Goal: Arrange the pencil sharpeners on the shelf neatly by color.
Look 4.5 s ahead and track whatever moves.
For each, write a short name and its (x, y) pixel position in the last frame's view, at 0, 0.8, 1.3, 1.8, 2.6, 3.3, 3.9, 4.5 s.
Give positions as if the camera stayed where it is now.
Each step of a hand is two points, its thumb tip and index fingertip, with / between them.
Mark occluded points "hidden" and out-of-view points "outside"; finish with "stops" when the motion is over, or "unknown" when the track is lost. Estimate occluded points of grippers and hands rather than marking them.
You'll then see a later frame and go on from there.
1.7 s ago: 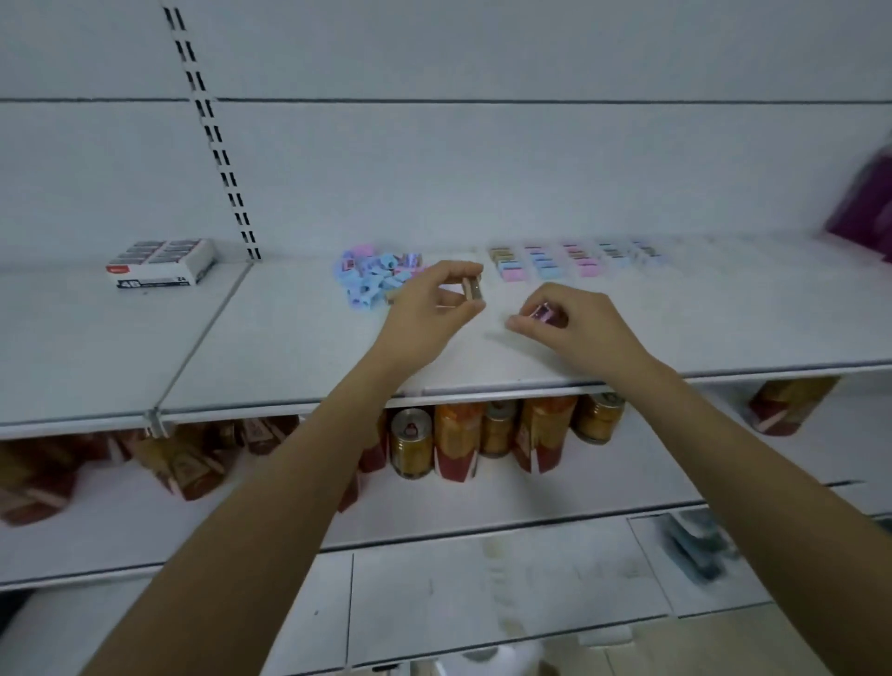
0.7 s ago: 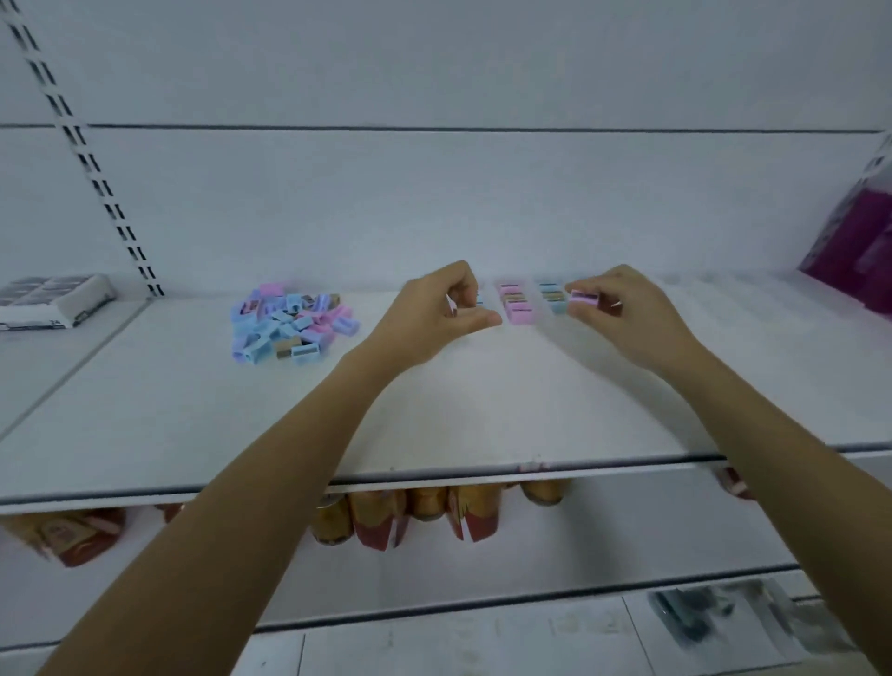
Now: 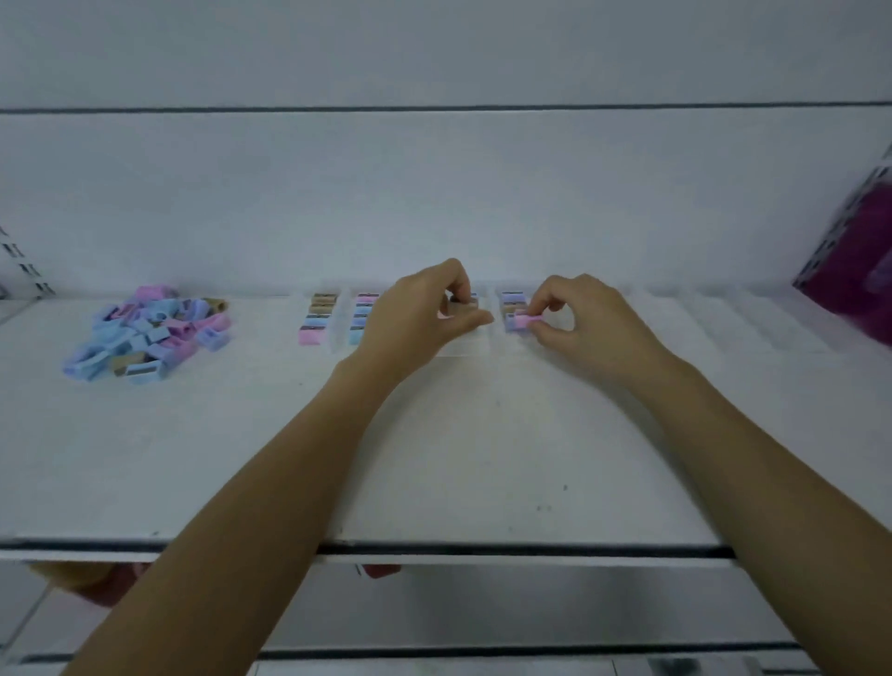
brown pencil sharpener: (459, 308) hidden hidden (475, 329) stops
pink pencil sharpener: (525, 321) (519, 338) (517, 336) (518, 334) (520, 333) (532, 330) stops
left hand: (488, 312)/(465, 301) (474, 327)/(468, 328) (467, 321)/(474, 319) (478, 323)/(468, 325) (460, 322)/(461, 334) (121, 304)/(140, 275) outside (31, 332)/(69, 304)
right hand: (526, 324)/(527, 320) (531, 329)/(527, 331) (532, 328)/(526, 329) (530, 323)/(517, 320) (540, 322)/(519, 331) (269, 341)/(258, 324) (61, 402)/(77, 370) (70, 354)/(88, 355)

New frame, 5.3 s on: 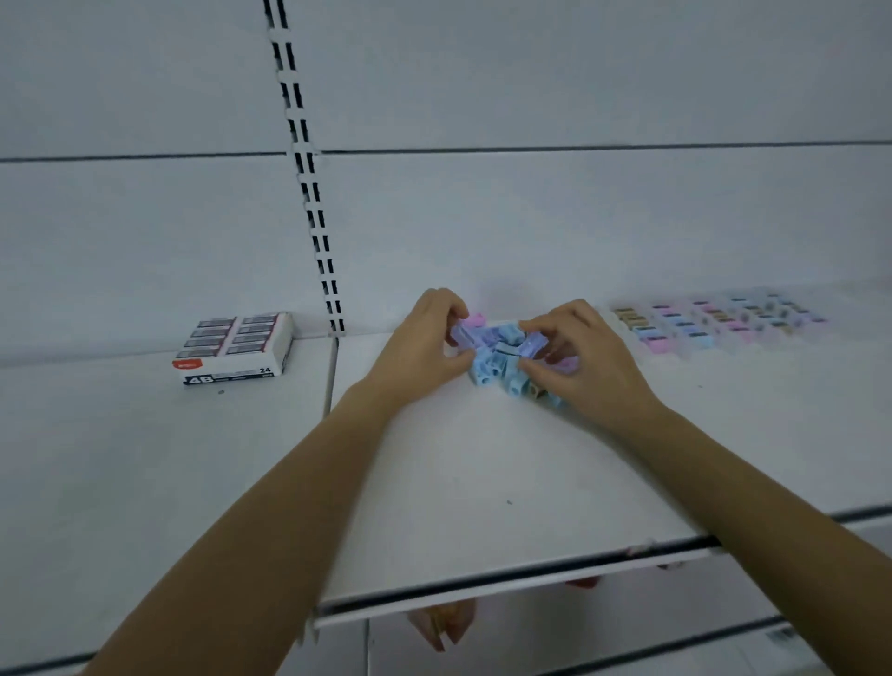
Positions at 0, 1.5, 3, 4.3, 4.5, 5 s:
lavender pencil sharpener: (463, 334) (589, 341) (669, 358) stops
periwinkle blue pencil sharpener: (532, 344) (682, 384) (689, 348) (705, 349) stops
left hand: (471, 350)/(465, 320) (587, 355)/(608, 330) (664, 354)/(661, 358) (672, 336)/(655, 340) (596, 330)/(589, 322) (424, 344)/(428, 332)
right hand: (522, 359)/(523, 332) (699, 397)/(684, 387) (722, 349)/(711, 349) (735, 345)/(712, 334) (719, 354)/(691, 346) (551, 344)/(532, 328)

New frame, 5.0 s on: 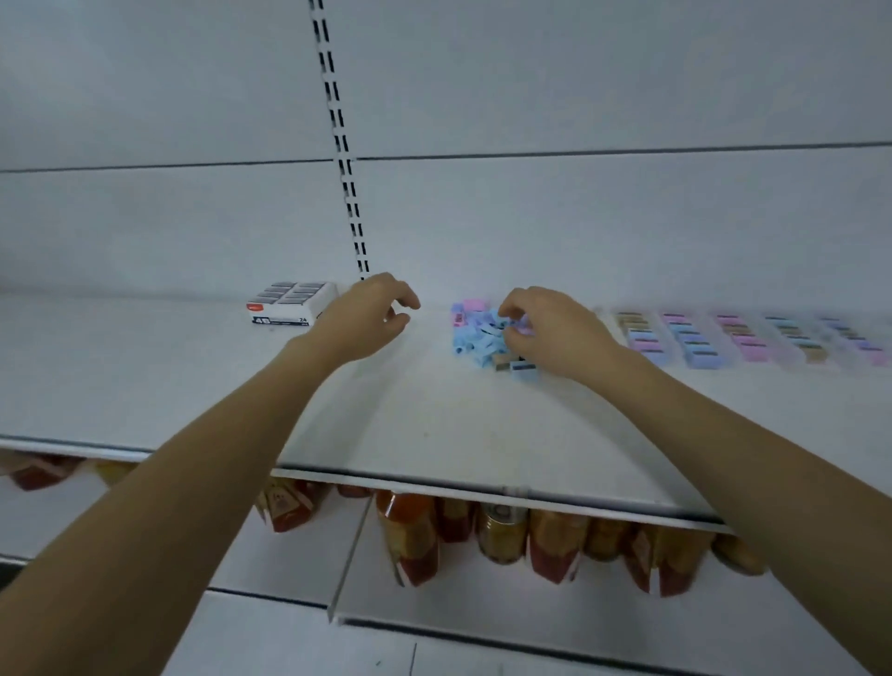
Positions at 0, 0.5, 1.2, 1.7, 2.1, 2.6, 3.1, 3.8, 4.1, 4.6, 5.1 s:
pink pencil sharpener: hidden (457, 321) (456, 302) (492, 321) (567, 332) (707, 381) (739, 337) (761, 355) (766, 367) stops
pink pencil sharpener: (475, 305) (466, 303) (472, 288) (521, 324) (635, 378) (866, 437) outside (821, 358) (818, 369) stops
left hand: (405, 310)/(414, 303) (445, 320)/(464, 316) (449, 303)/(461, 285) (484, 328)/(498, 306) (560, 339)/(577, 320) (730, 399)/(726, 373) (758, 351)/(752, 332) (759, 338)/(748, 338) (773, 359)/(753, 362) (768, 351)/(747, 359) (767, 355)/(747, 366)
right hand: (510, 323)/(501, 309) (491, 309)/(483, 295) (472, 288)/(464, 275) (518, 336)/(516, 317) (622, 380)/(634, 370) (849, 438)/(830, 414) outside/(891, 382) (827, 362)/(824, 354) (827, 375)/(827, 367) (832, 370)/(828, 370) (837, 370)/(826, 371)

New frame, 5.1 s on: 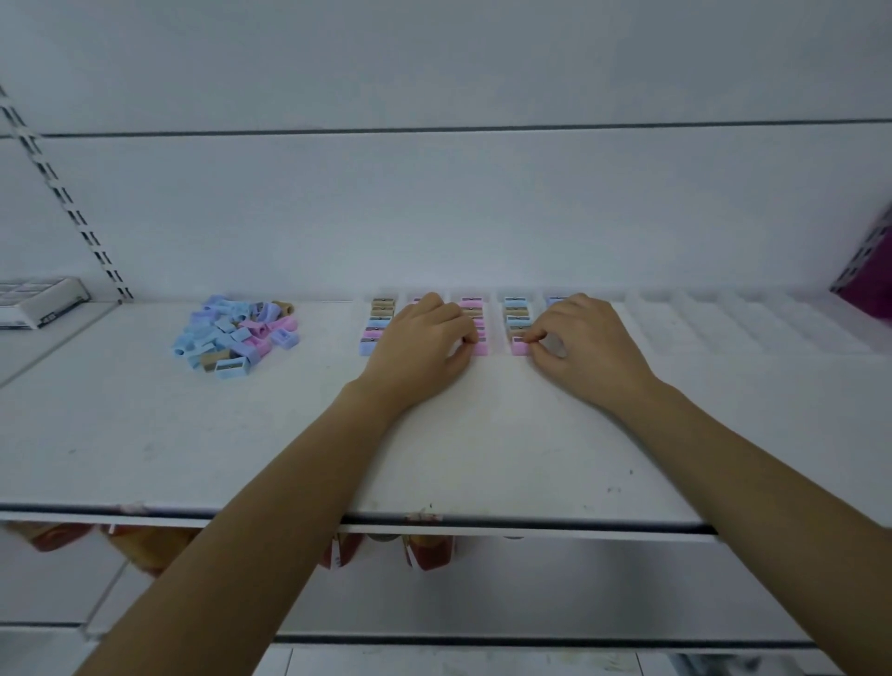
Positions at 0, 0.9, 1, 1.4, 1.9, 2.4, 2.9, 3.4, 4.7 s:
lavender pencil sharpener: hidden hidden hidden hidden hidden (207, 316) (185, 319) (149, 291) (408, 382)
light blue pencil sharpener: hidden hidden hidden hidden hidden hidden (204, 297) (175, 300) hidden
left hand: (468, 337)/(464, 347) (454, 318)/(452, 321) (439, 306)/(438, 307) (229, 292)/(240, 281) (168, 336)/(193, 316) (175, 311)/(211, 276) (179, 320)/(192, 312) (156, 310)/(155, 281) (428, 392)/(403, 380)
right hand: (535, 347)/(532, 348) (563, 319)/(532, 319) (562, 314)/(533, 313) (359, 323)/(342, 314) (216, 331)/(213, 318) (241, 314)/(247, 309) (223, 306)/(223, 271) (215, 307)/(196, 290) (453, 394)/(496, 411)

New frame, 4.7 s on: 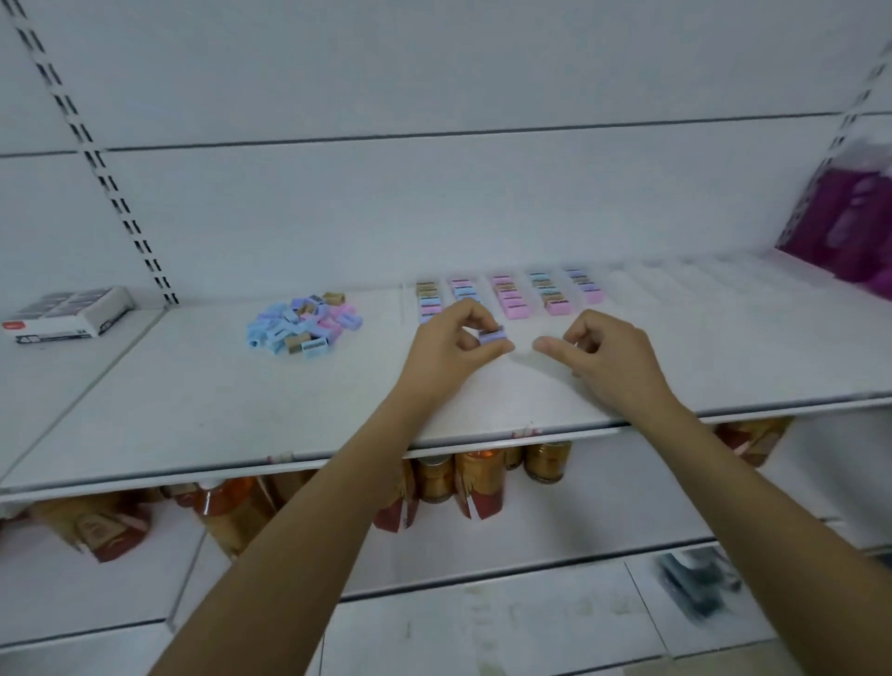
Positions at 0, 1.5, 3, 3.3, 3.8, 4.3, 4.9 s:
lavender pencil sharpener: (492, 336) (606, 296) (605, 303) stops
light blue pencil sharpener: hidden hidden hidden hidden hidden (254, 338) (241, 316)
left hand: (509, 343)/(493, 332) (616, 289)/(603, 295) (604, 289)/(596, 293) (511, 247)/(508, 243) (233, 307)/(248, 295) (243, 351)/(254, 324) (227, 308)/(246, 303)
right hand: (533, 340)/(564, 352) (626, 261)/(618, 264) (643, 237)/(626, 237) (623, 229)/(599, 227) (371, 338)/(350, 330) (288, 345)/(289, 324) (277, 337)/(272, 327)

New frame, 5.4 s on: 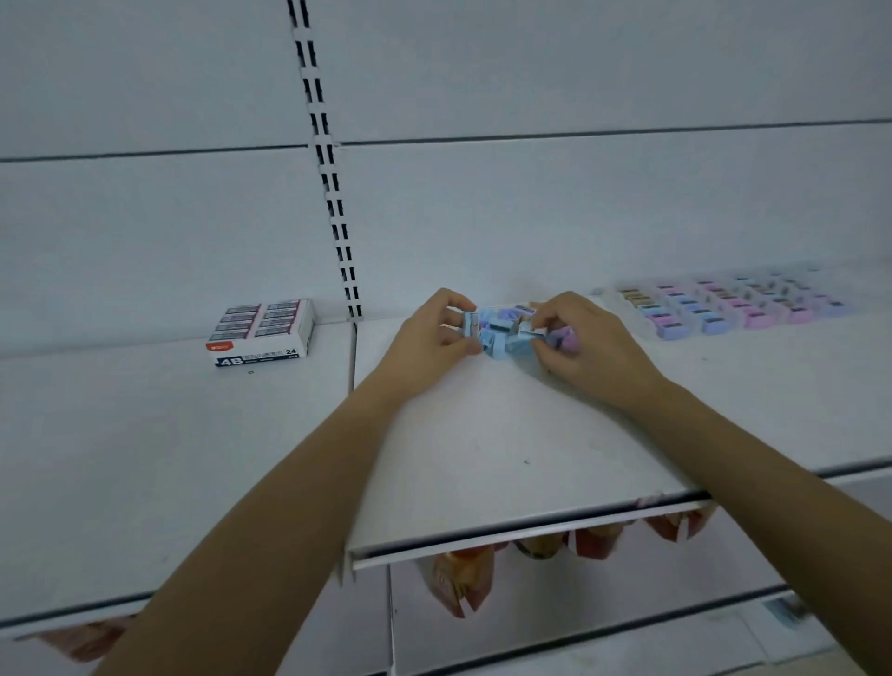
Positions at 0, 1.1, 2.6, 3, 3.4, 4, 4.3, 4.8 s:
light blue pencil sharpener: (470, 325) (797, 304) (856, 264) (866, 270) stops
light blue pencil sharpener: (531, 330) (891, 359) outside outside outside outside stops
left hand: (480, 342)/(474, 314) (811, 313)/(823, 303) (861, 259)/(846, 255) (869, 253)/(835, 268) (868, 261)/(839, 266) (873, 252)/(850, 252) (854, 217)/(816, 216) (695, 293)/(678, 282)
right hand: (541, 341)/(537, 330) (843, 367)/(820, 348) (880, 258)/(868, 249) (887, 260)/(866, 265) (887, 262)/(861, 264) outside/(868, 247) outside/(886, 214) (830, 323)/(781, 299)

